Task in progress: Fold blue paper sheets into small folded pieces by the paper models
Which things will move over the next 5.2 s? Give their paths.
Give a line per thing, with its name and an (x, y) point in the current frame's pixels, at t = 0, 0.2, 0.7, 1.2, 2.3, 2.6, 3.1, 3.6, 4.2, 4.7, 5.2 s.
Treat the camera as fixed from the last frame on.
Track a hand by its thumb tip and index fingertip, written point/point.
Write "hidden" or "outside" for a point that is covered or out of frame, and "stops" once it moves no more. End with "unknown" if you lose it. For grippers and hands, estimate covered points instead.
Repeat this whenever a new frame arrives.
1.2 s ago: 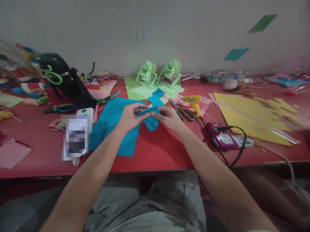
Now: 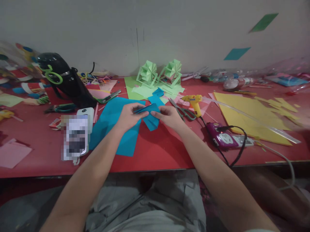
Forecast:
small blue paper sheet: (147, 110) (147, 108) (148, 112) (149, 112) (146, 115) (145, 115) (151, 116) (153, 115) (153, 116) (153, 115) (152, 112)
left hand: (152, 113)/(148, 110) (150, 110)/(146, 106) (147, 111)/(145, 107) (141, 104)/(141, 105) (147, 108)/(145, 108) (146, 103)/(145, 107) (152, 114)/(154, 107) (152, 111)/(153, 111) (153, 117)/(156, 108) (152, 116)/(156, 108) (150, 110)/(151, 106)
right hand: (151, 113)/(154, 116) (152, 111)/(157, 117) (153, 111)/(155, 115) (158, 108)/(154, 106) (155, 112)/(148, 109) (156, 113)/(149, 110) (151, 112)/(152, 113) (154, 108)/(154, 110) (154, 109)/(158, 112) (154, 108)/(158, 112) (151, 115)/(155, 101)

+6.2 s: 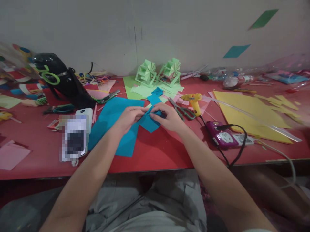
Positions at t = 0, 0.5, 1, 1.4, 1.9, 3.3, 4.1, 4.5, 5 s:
left hand: (146, 113)/(150, 110) (153, 115)/(152, 111) (149, 113)/(148, 108) (146, 109)/(143, 104) (146, 109)/(143, 104) (152, 114)/(148, 109) (153, 115)/(149, 110) (150, 111)/(145, 107) (148, 111)/(144, 105)
right hand: (150, 115)/(151, 115) (151, 115)/(153, 112) (154, 107)/(158, 103) (156, 106)/(156, 110) (155, 106)/(156, 112) (154, 105)/(157, 113) (156, 102)/(162, 114) (155, 104)/(159, 114) (157, 101)/(162, 113)

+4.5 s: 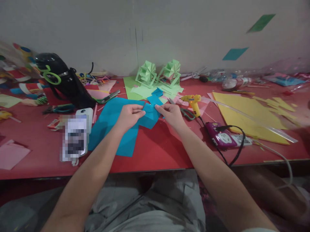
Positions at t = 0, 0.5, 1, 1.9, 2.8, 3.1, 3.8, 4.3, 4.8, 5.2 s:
small blue paper sheet: (151, 112) (151, 110) (151, 113) (148, 113) (149, 118) (149, 118) (150, 116) (151, 118) (152, 110) (154, 106)
left hand: (149, 112)/(145, 107) (148, 112)/(144, 106) (149, 113)/(148, 108) (152, 112)/(149, 109) (152, 114)/(149, 114) (152, 110)/(148, 115) (152, 112)/(148, 114) (154, 115)/(150, 116) (150, 110)/(148, 109) (145, 114)/(149, 113)
right hand: (155, 105)/(159, 114) (158, 102)/(162, 114) (150, 112)/(158, 117) (152, 109)/(159, 117) (150, 112)/(153, 116) (149, 113)/(152, 116) (151, 109)/(153, 115) (153, 107)/(155, 113) (156, 110)/(152, 109) (155, 108)/(158, 103)

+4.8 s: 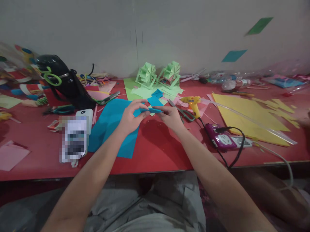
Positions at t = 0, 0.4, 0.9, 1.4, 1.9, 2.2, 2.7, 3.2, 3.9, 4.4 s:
left hand: (150, 112)/(148, 111) (145, 116)/(149, 114) (150, 116)/(148, 113) (149, 116)/(145, 112) (145, 113)/(145, 109) (146, 115)/(144, 106) (146, 113)/(144, 107) (144, 112)/(145, 106) (151, 115)/(152, 109) (152, 117)/(154, 111)
right hand: (156, 111)/(152, 110) (155, 109)/(158, 104) (157, 107)/(157, 103) (157, 108)/(160, 109) (151, 112)/(150, 113) (150, 117)/(145, 113) (152, 118)/(145, 117) (152, 114)/(154, 105) (157, 114)/(153, 108) (160, 114)/(154, 109)

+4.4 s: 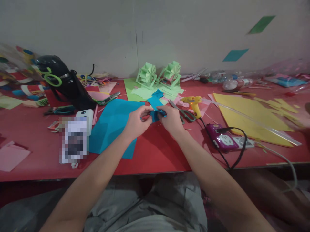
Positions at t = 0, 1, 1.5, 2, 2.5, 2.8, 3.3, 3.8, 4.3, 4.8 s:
small blue paper sheet: (156, 115) (158, 118) (157, 121) (158, 119) (155, 120) (156, 117) (152, 113) (150, 121) (148, 115) (148, 117)
left hand: (152, 117)/(154, 112) (151, 112)/(149, 115) (152, 115)/(149, 116) (152, 112)/(147, 113) (150, 112)/(149, 111) (151, 114)/(150, 110) (146, 110)/(146, 107) (147, 121)/(142, 123) (145, 118)/(144, 113) (145, 119)/(147, 116)
right hand: (160, 114)/(154, 109) (156, 113)/(154, 108) (153, 116)/(151, 113) (152, 115)/(149, 109) (153, 117)/(149, 110) (153, 114)/(151, 108) (155, 113)/(155, 104) (150, 122)/(147, 112) (146, 123)/(152, 110) (147, 123)/(148, 116)

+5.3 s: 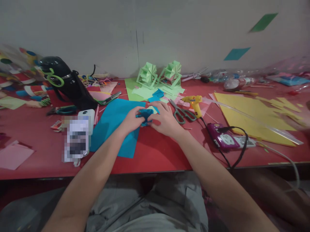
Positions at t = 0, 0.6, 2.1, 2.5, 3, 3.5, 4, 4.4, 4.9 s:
small blue paper sheet: (146, 115) (146, 112) (148, 116) (150, 116) (151, 116) stops
left hand: (145, 120)/(148, 110) (145, 117)/(141, 100) (148, 113)/(148, 113) (149, 115)/(147, 113) (146, 110)/(147, 109) (147, 113)/(149, 108) stops
right hand: (149, 121)/(149, 123) (152, 120)/(150, 116) (150, 123)/(149, 120) (151, 118)/(148, 118) (150, 116)/(152, 117) (150, 117)/(151, 118) (150, 115)/(152, 116) stops

